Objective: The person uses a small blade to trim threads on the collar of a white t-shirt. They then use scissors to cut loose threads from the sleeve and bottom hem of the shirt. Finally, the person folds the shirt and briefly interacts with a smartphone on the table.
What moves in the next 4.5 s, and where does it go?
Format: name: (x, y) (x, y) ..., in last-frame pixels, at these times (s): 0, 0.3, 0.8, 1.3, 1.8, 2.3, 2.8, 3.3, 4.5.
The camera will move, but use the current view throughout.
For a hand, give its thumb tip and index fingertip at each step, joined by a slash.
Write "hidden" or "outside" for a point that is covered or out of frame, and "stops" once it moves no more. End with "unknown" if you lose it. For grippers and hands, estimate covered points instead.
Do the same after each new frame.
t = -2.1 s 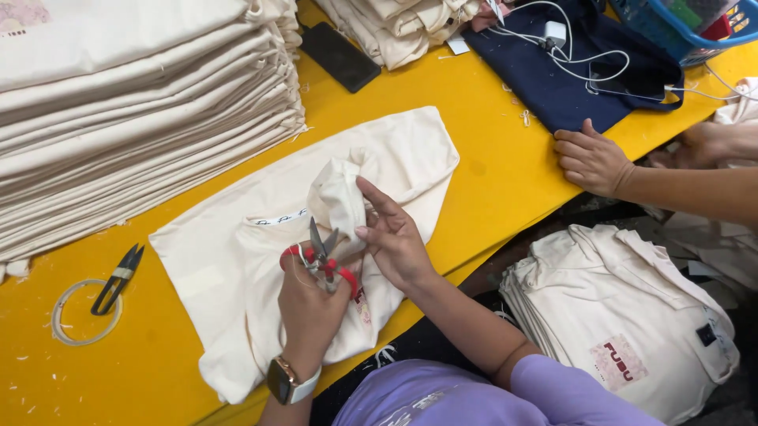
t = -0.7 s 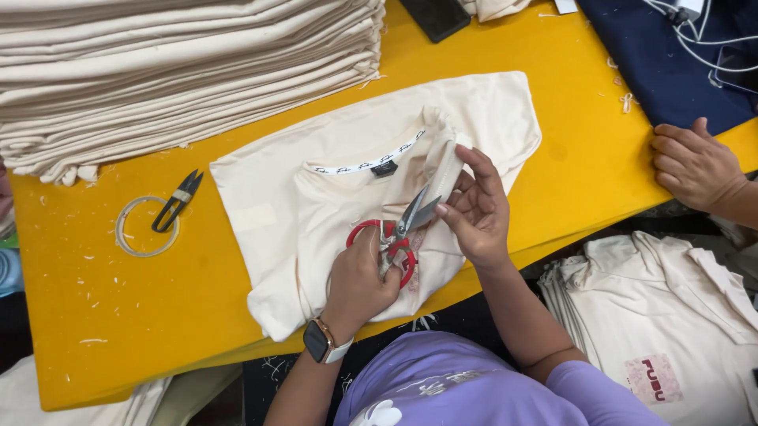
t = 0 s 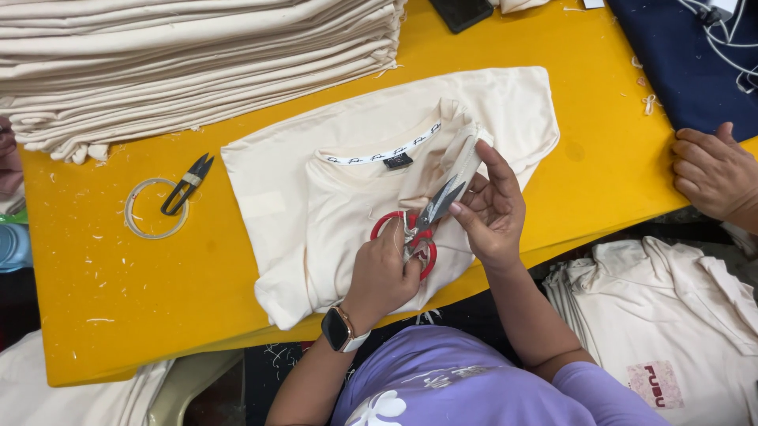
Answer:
left hand: (409, 256)/(409, 232) (409, 259)/(412, 236) (411, 255)/(412, 225) (416, 252)/(417, 224) (413, 248)/(418, 219) (413, 247)/(417, 215) (407, 258)/(413, 226) (410, 257)/(408, 223) (417, 255)/(414, 219)
right hand: (447, 208)/(483, 147) (443, 210)/(480, 152) (441, 209)/(472, 152) (454, 190)/(476, 148) (448, 192)/(472, 147) (446, 197)/(470, 150) (469, 182)/(478, 164) (453, 187)/(484, 140) (461, 198)/(486, 148)

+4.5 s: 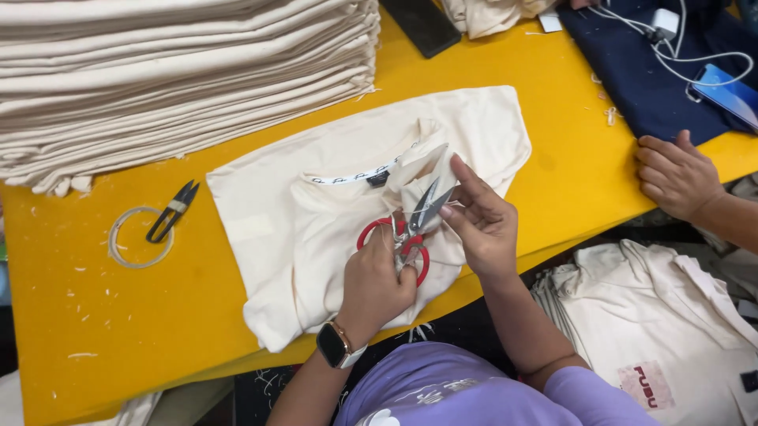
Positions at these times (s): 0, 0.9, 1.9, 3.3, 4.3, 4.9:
red-handled scissors: (406, 234) (402, 244) (411, 245) (416, 246) (419, 253) (423, 260)
left hand: (403, 268)/(397, 234) (396, 276)/(394, 238) (409, 276)/(408, 251) (415, 274)/(415, 248) (415, 286)/(415, 262) (419, 292)/(420, 267)
right hand: (440, 211)/(460, 163) (437, 212)/(460, 168) (438, 217)/(455, 172) (439, 222)/(460, 174) (450, 222)/(466, 185) (453, 228)/(469, 187)

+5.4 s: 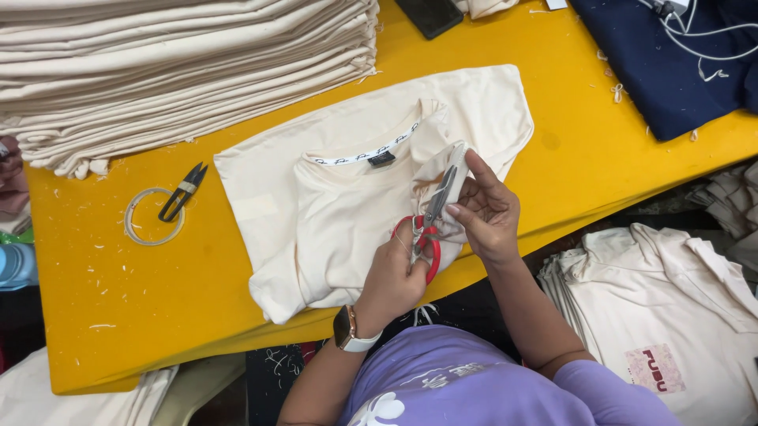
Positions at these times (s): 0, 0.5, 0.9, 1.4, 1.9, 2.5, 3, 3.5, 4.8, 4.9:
cream white t-shirt with FUBU patch: (365, 187) (366, 194) (367, 199) (366, 199) (408, 189) (399, 208) (434, 292) (399, 183) (411, 170) (410, 172)
red-handled scissors: (425, 228) (401, 206) (374, 250) (395, 255) (161, 266) (142, 276) stops
left hand: (420, 263)/(427, 248) (438, 217)/(414, 200) (402, 264)/(383, 249) (407, 276)/(399, 257) (169, 284)/(150, 276) (303, 251)/(305, 229) (314, 325)/(313, 309) (151, 118)/(127, 118) (236, 134)/(213, 121) (200, 116)/(170, 97)
right hand: (446, 209)/(470, 154) (440, 237)/(455, 183) (497, 225)/(493, 138) (501, 208)/(498, 138) (733, 86)/(706, 88) (517, 160)/(512, 147) (741, 265)/outside (598, 50)/(626, 11) (298, 161)/(294, 128) (296, 181)/(299, 111)

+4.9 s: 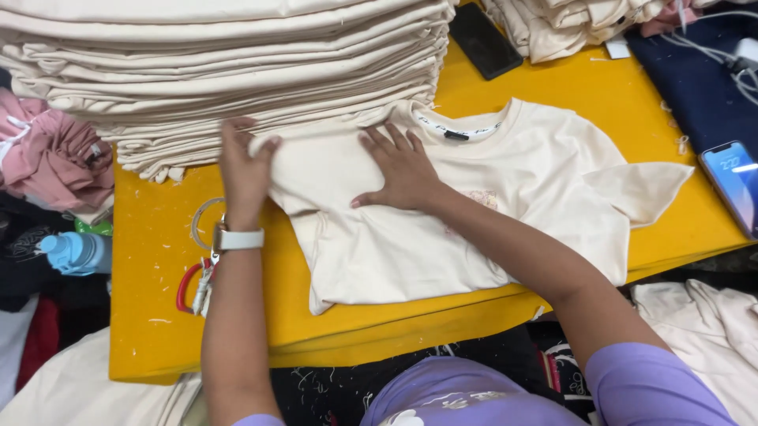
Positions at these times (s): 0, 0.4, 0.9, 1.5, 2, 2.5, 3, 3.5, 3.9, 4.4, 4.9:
cream white t-shirt with FUBU patch: (462, 207) (448, 215) (461, 218) (457, 206) (470, 188) (471, 188) (459, 199) (467, 204) (463, 212) (469, 218) (463, 201)
left hand: (274, 139)/(251, 120) (293, 163)/(282, 178) (521, 344)/(528, 333) (434, 164)/(446, 163) (429, 152)/(438, 147) (439, 162)/(450, 161) (434, 162)/(448, 156) (438, 171)/(453, 167) (442, 195)/(452, 188) (491, 296)/(494, 255) (394, 264)/(387, 258)
right hand: (351, 205)/(361, 140) (356, 206)/(373, 136) (532, 134)/(525, 119) (450, 240)/(435, 226) (454, 261)/(439, 227) (502, 284)/(457, 261) (474, 260)/(454, 256) (512, 262)/(483, 263) (519, 275)/(491, 283) (512, 283)/(505, 280) (519, 259)/(529, 255)

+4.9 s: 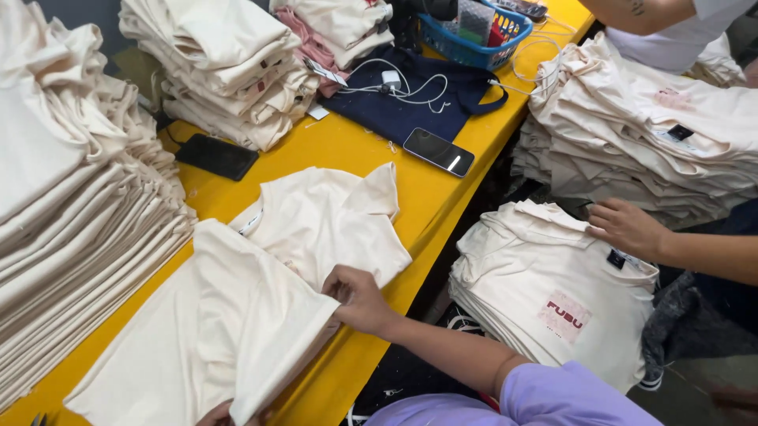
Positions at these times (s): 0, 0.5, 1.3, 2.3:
left hand: (241, 384)/(228, 385) (181, 399)/(170, 373) (155, 422)/(146, 377) (216, 382)/(204, 367)
right hand: (323, 303)/(325, 294) (321, 258)/(306, 269) (325, 250)/(291, 258) (303, 283)/(265, 283)

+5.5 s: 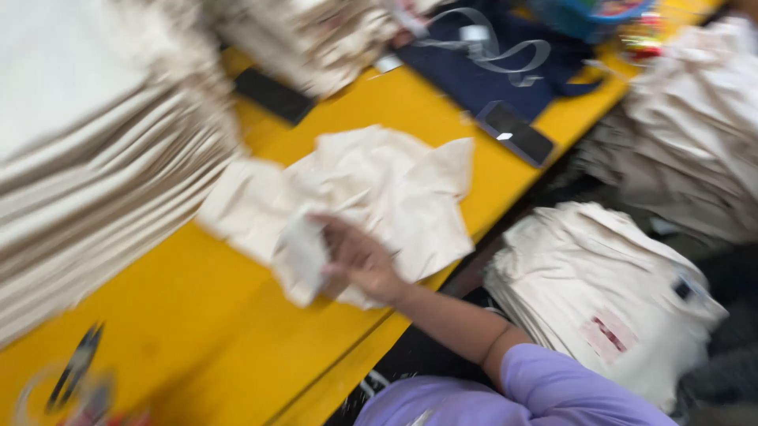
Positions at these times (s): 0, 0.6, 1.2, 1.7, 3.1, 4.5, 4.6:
cream white t-shirt with FUBU patch: (349, 213) (340, 226) (330, 229) (328, 231) (327, 229) (335, 226) (335, 227)
red-handled scissors: hidden (284, 323) (287, 325) (298, 320) (300, 317) (295, 318) (293, 319)
left hand: (182, 410)/(157, 389) (305, 341)/(294, 318) (312, 341)/(300, 313) (318, 340)/(309, 313) (322, 338)/(318, 312) stops
right hand: (326, 271)/(326, 257) (324, 270)/(318, 226) (318, 280)/(313, 229) (318, 281)/(313, 227) (320, 275)/(316, 223) (325, 272)/(323, 233) (324, 274)/(322, 235)

